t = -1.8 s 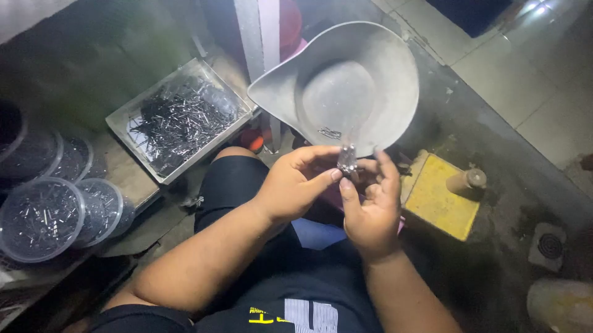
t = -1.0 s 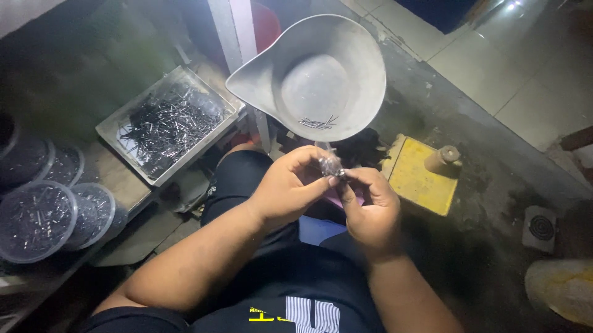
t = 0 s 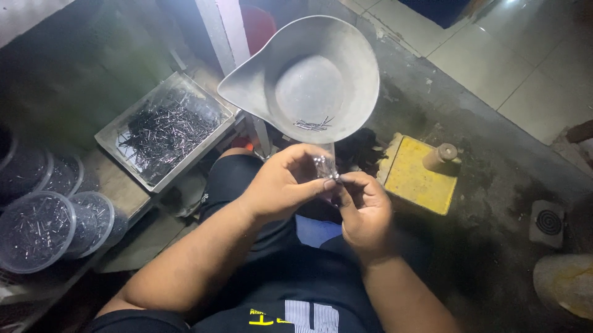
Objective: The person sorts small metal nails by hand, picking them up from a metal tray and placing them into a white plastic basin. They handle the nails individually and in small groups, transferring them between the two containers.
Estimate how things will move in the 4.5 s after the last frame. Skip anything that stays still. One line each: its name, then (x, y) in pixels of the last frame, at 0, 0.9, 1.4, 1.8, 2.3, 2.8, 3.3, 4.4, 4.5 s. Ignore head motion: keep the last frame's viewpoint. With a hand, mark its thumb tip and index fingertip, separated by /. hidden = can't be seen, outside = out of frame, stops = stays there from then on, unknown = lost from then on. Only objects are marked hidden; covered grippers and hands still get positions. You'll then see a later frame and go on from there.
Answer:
small clear plastic bag of nails: (325, 169) (319, 165) (319, 162) (286, 118) (299, 84) (276, 78) (275, 88) (290, 101) (289, 100)
pinch of small metal nails: hidden hidden hidden hidden hidden (304, 121) (304, 123) (314, 73) (308, 76)
left hand: (337, 191)/(336, 164) (329, 176)/(325, 157) (323, 174)/(327, 156) (288, 132)/(295, 108) (298, 94)/(304, 76) (277, 87)/(280, 66) (278, 97)/(280, 75) (285, 111)/(288, 89) (285, 111)/(288, 87)
right hand: (337, 184)/(340, 180) (325, 180)/(331, 180) (333, 173)/(333, 170) (344, 149)/(350, 143) (313, 128)/(320, 120) (305, 124)/(312, 122) (313, 125)/(318, 129) (324, 74)/(321, 67) (318, 77)/(315, 70)

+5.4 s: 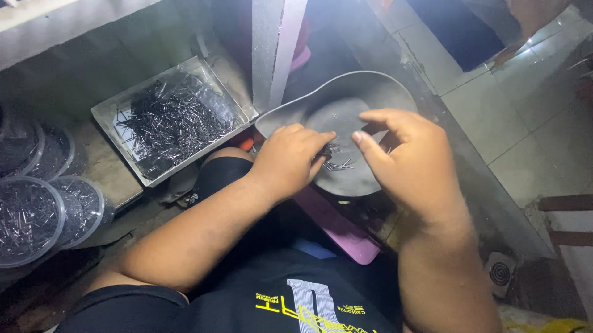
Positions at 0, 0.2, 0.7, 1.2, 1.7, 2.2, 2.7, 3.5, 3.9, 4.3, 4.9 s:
small clear plastic bag of nails: (329, 149) (325, 145) (319, 143) (323, 145) (324, 144) (327, 145) (332, 145) (334, 144) (334, 146) (321, 136) (320, 137)
pinch of small metal nails: hidden hidden (336, 165) (333, 166) (340, 163) (373, 138) (354, 141) hidden hidden hidden hidden
left hand: (321, 159)/(330, 137) (317, 155)/(326, 134) (309, 151)/(320, 131) (313, 153)/(325, 134) (316, 153)/(325, 134) (319, 154)/(327, 134) (326, 153)/(334, 134) (327, 152)/(341, 128) (340, 162)/(348, 115) (320, 148)/(327, 122) (316, 146)/(324, 121)
right hand: (362, 133)/(359, 114) (383, 122)/(380, 110) (344, 167)/(345, 161) (341, 169)/(343, 168) (344, 162)/(350, 169) (383, 143)/(375, 134) (362, 146)/(358, 138) (347, 157)/(345, 133) (346, 150)/(348, 143) (358, 153)/(356, 143) (330, 168)/(335, 164)

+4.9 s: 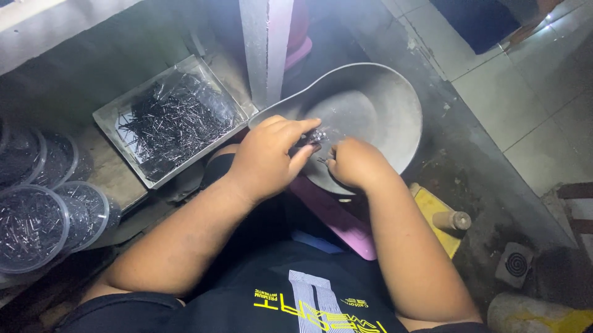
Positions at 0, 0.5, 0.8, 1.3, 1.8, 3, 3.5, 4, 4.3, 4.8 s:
small clear plastic bag of nails: (314, 137) (319, 138) (319, 138) (322, 140) (333, 146) (339, 147) stops
pinch of small metal nails: hidden hidden hidden (339, 147) (381, 127) (376, 123) (369, 131) (374, 130) hidden hidden
left hand: (311, 146)/(318, 120) (315, 146)/(322, 122) (315, 147)/(322, 122) (319, 151)/(322, 126) (331, 154)/(337, 131) (339, 157)/(346, 133) (341, 156)/(347, 130) (339, 153)/(345, 126) (340, 152)/(346, 126) (341, 155)/(350, 125)
right hand: (330, 166)/(335, 162) (325, 165)/(335, 162) (325, 165)/(332, 162) (337, 150)/(335, 150) (384, 126)/(375, 127) (377, 123)/(373, 123) (367, 131)/(368, 126) (368, 130)/(369, 124) (379, 124)/(377, 117) (370, 123)/(369, 114)

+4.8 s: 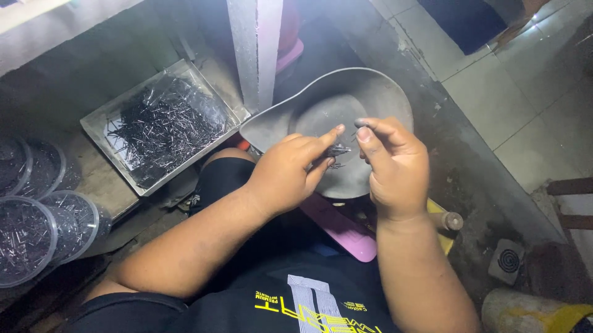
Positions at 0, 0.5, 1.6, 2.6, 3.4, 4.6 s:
small clear plastic bag of nails: (334, 151) (335, 150) (340, 147) (338, 148) (346, 151) (339, 145)
left hand: (332, 160)/(340, 130) (331, 162)/(340, 130) (331, 158)/(343, 134) (331, 149)/(339, 142) (336, 159)/(340, 143) (331, 150)/(338, 134)
right hand: (360, 128)/(359, 119) (356, 139)/(357, 126) (343, 156)/(348, 143) (342, 149)/(342, 145) (359, 149)/(358, 142) (359, 138)/(363, 140)

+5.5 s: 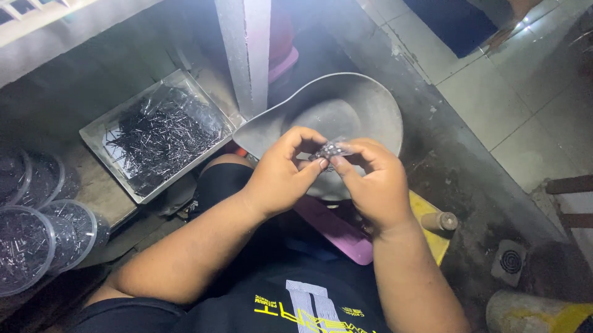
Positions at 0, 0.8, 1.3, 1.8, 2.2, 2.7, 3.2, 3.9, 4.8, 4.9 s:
small clear plastic bag of nails: (329, 151) (315, 138) (304, 137) (310, 145) (317, 146) (311, 142) (308, 138) (318, 140) (329, 145) (329, 145)
pinch of small metal nails: hidden (320, 169) (322, 168) (323, 169) (323, 169) (323, 169) (323, 170) (359, 126) hidden hidden
left hand: (323, 160)/(325, 140) (314, 146)/(317, 132) (304, 145)/(305, 131) (311, 151)/(313, 138) (315, 152)/(319, 139) (311, 150)/(313, 135) (309, 145)/(310, 129) (315, 148)/(316, 126) (326, 158)/(330, 136) (326, 157)/(329, 135)
right hand: (331, 159)/(336, 148) (332, 161)/(330, 141) (329, 172)/(330, 165) (329, 173)/(332, 170) (333, 167)/(327, 168) (332, 170)/(330, 175) (329, 177)/(340, 177) (369, 135)/(364, 126) (354, 138)/(354, 125) (350, 133)/(350, 119)

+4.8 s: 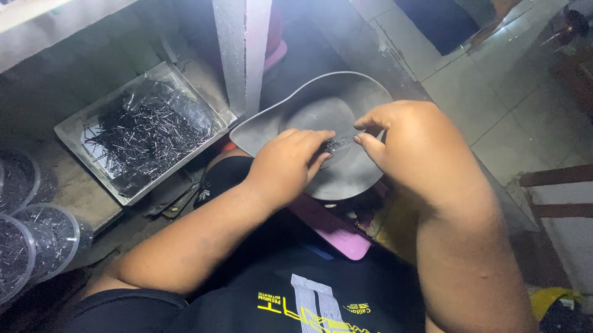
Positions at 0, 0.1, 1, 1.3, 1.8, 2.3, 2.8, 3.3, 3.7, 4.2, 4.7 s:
small clear plastic bag of nails: (333, 144) (331, 144) (334, 143) (340, 150) (341, 161) (340, 186) (343, 189) (352, 203) (335, 204) (303, 149) (306, 165)
left hand: (328, 157)/(332, 135) (329, 156)/(331, 134) (332, 154)/(340, 129) (335, 160)/(340, 139) (334, 164)/(338, 152) (332, 190)/(336, 170) (337, 204)/(339, 178) (348, 214)/(354, 191) (340, 223)/(345, 199) (303, 157)/(309, 139) (304, 174)/(306, 157)
right hand: (360, 138)/(359, 124) (356, 133)/(355, 118) (341, 152)/(346, 142) (350, 155)/(353, 150) (341, 176)/(349, 158) (326, 201)/(360, 179) (341, 205)/(352, 187) (347, 214)/(348, 197) (334, 217)/(340, 201) (337, 171)/(333, 159) (312, 167)/(321, 160)

